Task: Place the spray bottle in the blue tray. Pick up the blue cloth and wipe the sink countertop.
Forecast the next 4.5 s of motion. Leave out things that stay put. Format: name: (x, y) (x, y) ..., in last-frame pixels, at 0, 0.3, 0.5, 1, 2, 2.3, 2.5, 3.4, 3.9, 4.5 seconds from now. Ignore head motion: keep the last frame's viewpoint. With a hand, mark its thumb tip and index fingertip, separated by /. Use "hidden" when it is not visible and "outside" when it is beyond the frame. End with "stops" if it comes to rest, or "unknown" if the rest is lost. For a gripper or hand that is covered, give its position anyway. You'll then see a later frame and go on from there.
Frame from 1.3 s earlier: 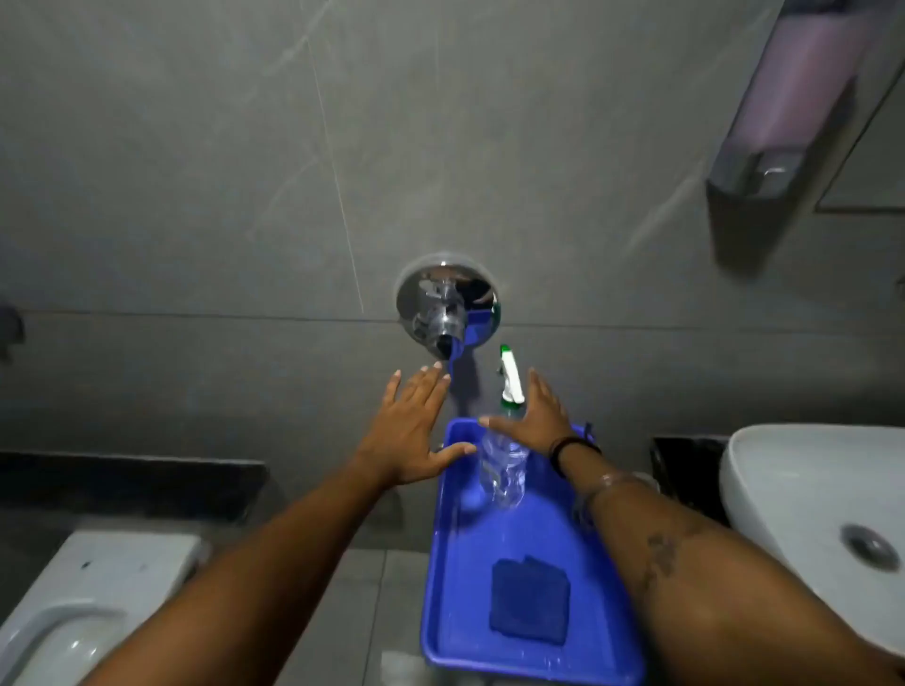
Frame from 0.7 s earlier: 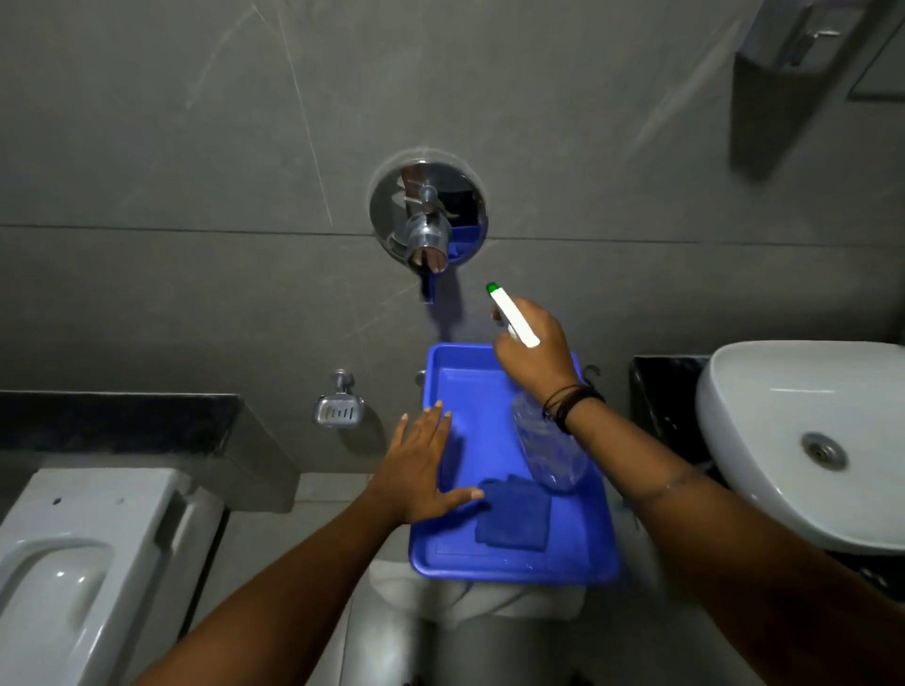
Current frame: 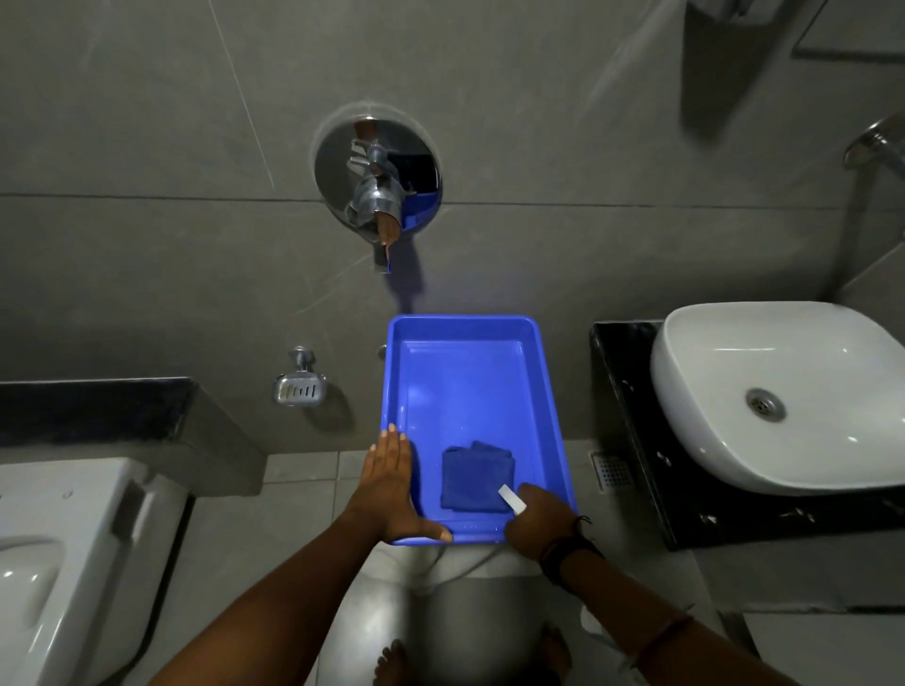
clear spray bottle with white and green nozzle: (549, 557) (546, 552) (545, 557) (556, 569) (472, 338) stops
blue cloth: (477, 478) (477, 478) (477, 478) (477, 478) (477, 478) (477, 478) (479, 475) (563, 460) (701, 462) (719, 503)
left hand: (454, 534)/(402, 431) (455, 534)/(401, 431) (454, 534)/(401, 431) (457, 538)/(401, 433) (460, 515)/(400, 428) (462, 486)/(423, 427) (464, 464)/(434, 447) (559, 450)/(565, 446) (711, 478)/(693, 465) (790, 572)/(717, 488)
right hand: (509, 510)/(520, 513) (507, 502)/(516, 505) (504, 503)/(510, 508) (516, 518)/(526, 514) (480, 288)/(481, 269) (473, 328)/(500, 300) (490, 446)/(518, 432) (578, 457)/(569, 441) (830, 454)/(821, 448) (800, 448)/(804, 425)

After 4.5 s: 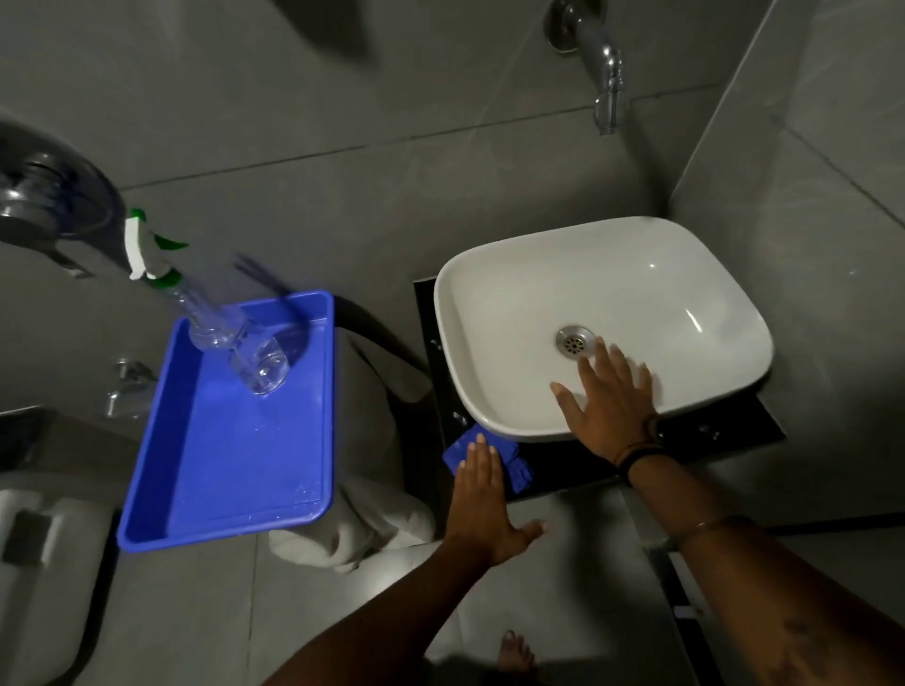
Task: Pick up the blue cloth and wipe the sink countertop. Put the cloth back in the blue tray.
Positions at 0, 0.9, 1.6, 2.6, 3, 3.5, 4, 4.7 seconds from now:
blue cloth: (486, 460) (438, 383) (421, 319) (466, 464) (712, 439) (600, 464) (492, 471) (250, 466)
left hand: (549, 523)/(493, 444) (478, 443)/(450, 363) (456, 388)/(447, 318) (527, 358)/(473, 313) (530, 357)/(470, 315) (528, 356)/(468, 313) (420, 442)/(406, 414) (236, 462)/(209, 465)
right hand: (557, 389)/(582, 361) (558, 391)/(582, 369) (560, 388)/(586, 358) (439, 531)/(468, 475) (661, 459)/(697, 435) (516, 500)/(561, 460) (474, 529)/(476, 496) (253, 461)/(273, 446)

